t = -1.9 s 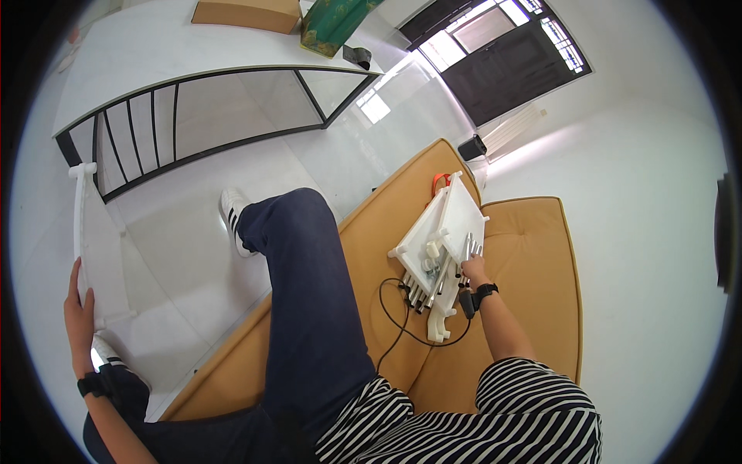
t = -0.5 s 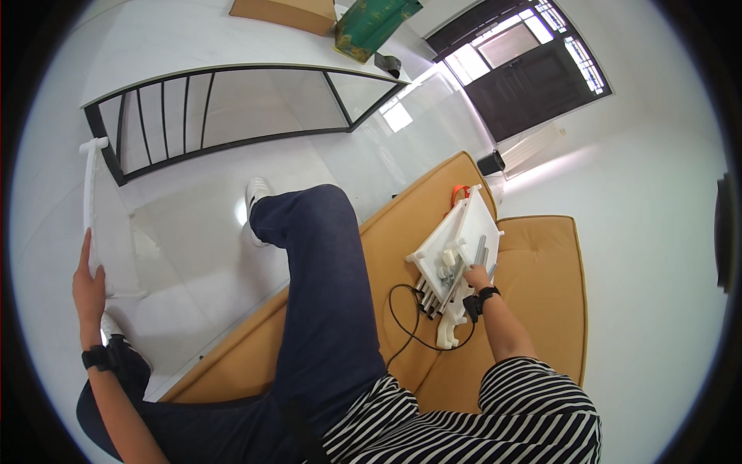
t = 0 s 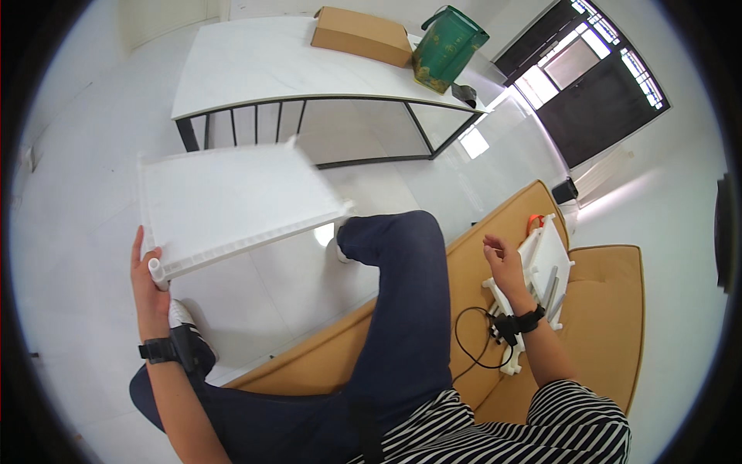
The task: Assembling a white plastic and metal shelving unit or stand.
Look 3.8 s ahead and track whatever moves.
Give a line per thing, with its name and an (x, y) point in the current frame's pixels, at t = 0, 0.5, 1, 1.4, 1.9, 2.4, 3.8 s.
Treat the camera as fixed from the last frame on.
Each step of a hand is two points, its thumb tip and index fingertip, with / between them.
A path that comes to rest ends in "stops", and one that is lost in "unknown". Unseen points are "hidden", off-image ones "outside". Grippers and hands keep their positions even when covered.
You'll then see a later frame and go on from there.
white plastic shelf panel: (232, 203) (342, 236) (404, 237) (555, 218) (563, 265) (554, 276) (547, 268)
left hand: (156, 253)/(145, 228) (183, 274)/(186, 226) (205, 278)/(200, 271) (217, 293)/(212, 278) (163, 325)/(159, 312) (199, 362)/(192, 351) (190, 335)/(185, 339)
right hand: (487, 248)/(487, 238) (512, 251)/(480, 238) (533, 299)/(512, 269) (586, 280)/(584, 268) (579, 295)/(579, 290) (552, 314)/(544, 315) (442, 310)/(447, 318)

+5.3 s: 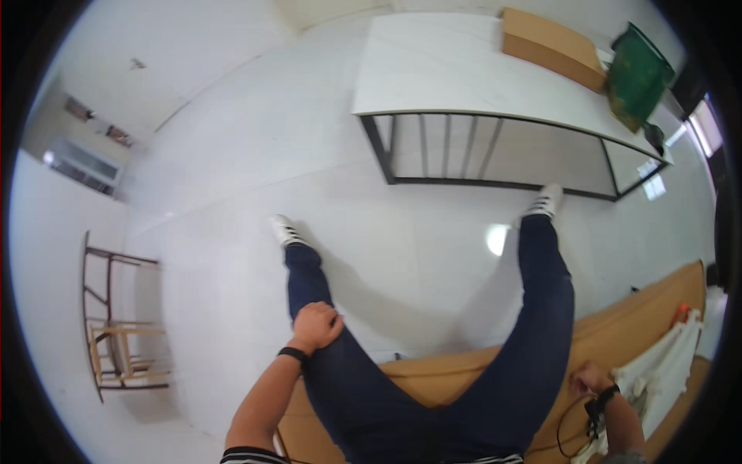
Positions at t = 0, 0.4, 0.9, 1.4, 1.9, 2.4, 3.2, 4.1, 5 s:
left hand: (342, 317)/(332, 321) (343, 317)/(333, 319) (310, 329)/(304, 320) (325, 312)/(327, 296) (267, 401)/(272, 406) (169, 315)/(178, 324) (117, 155)/(125, 149) (111, 164)/(114, 168) (113, 165)/(116, 167)
right hand: (574, 378)/(573, 385) (576, 373)/(572, 378) (569, 379)/(570, 386) (560, 393)/(565, 398) (637, 349)/(638, 367) (428, 194)/(431, 202) (175, 75)/(179, 75) (156, 79)/(157, 81) (145, 112)/(147, 111)

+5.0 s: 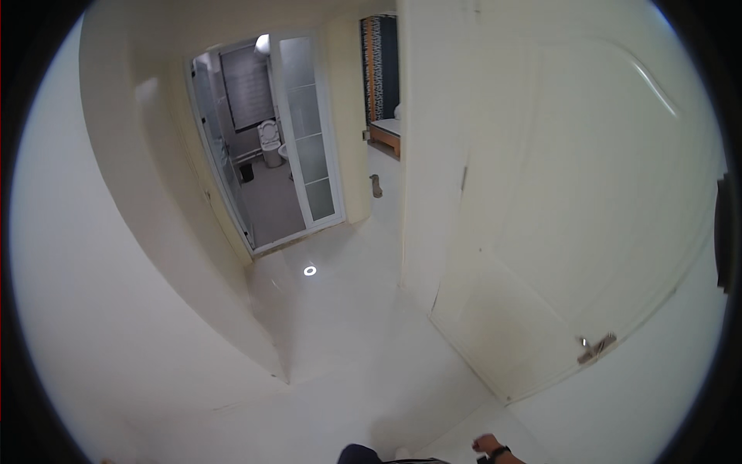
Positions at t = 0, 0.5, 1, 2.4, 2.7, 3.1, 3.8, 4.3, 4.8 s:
left hand: outside (308, 422)/(309, 423) (280, 356)/(279, 357) (316, 275)/(314, 279) (354, 269)/(352, 271) (435, 320)/(431, 317) outside/(506, 460) outside unknown
right hand: (473, 448)/(474, 446) (436, 369)/(437, 374) (412, 329)/(411, 335) (358, 365)/(353, 367) (373, 395)/(375, 396) outside unknown

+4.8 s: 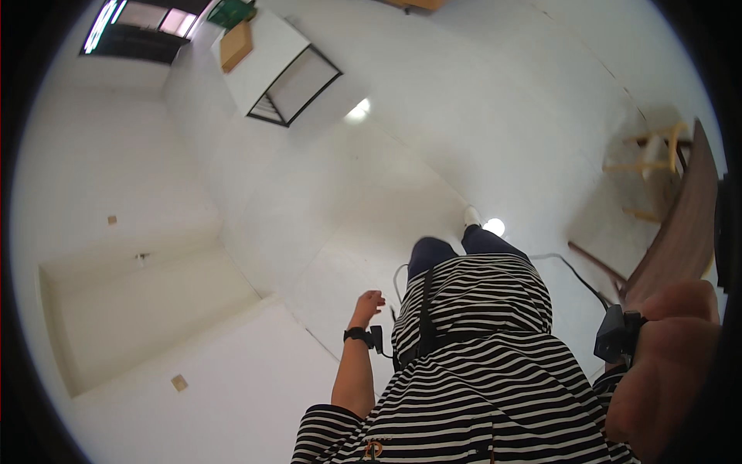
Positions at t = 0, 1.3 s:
left hand: (376, 291)/(380, 292) (305, 80)/(312, 88)

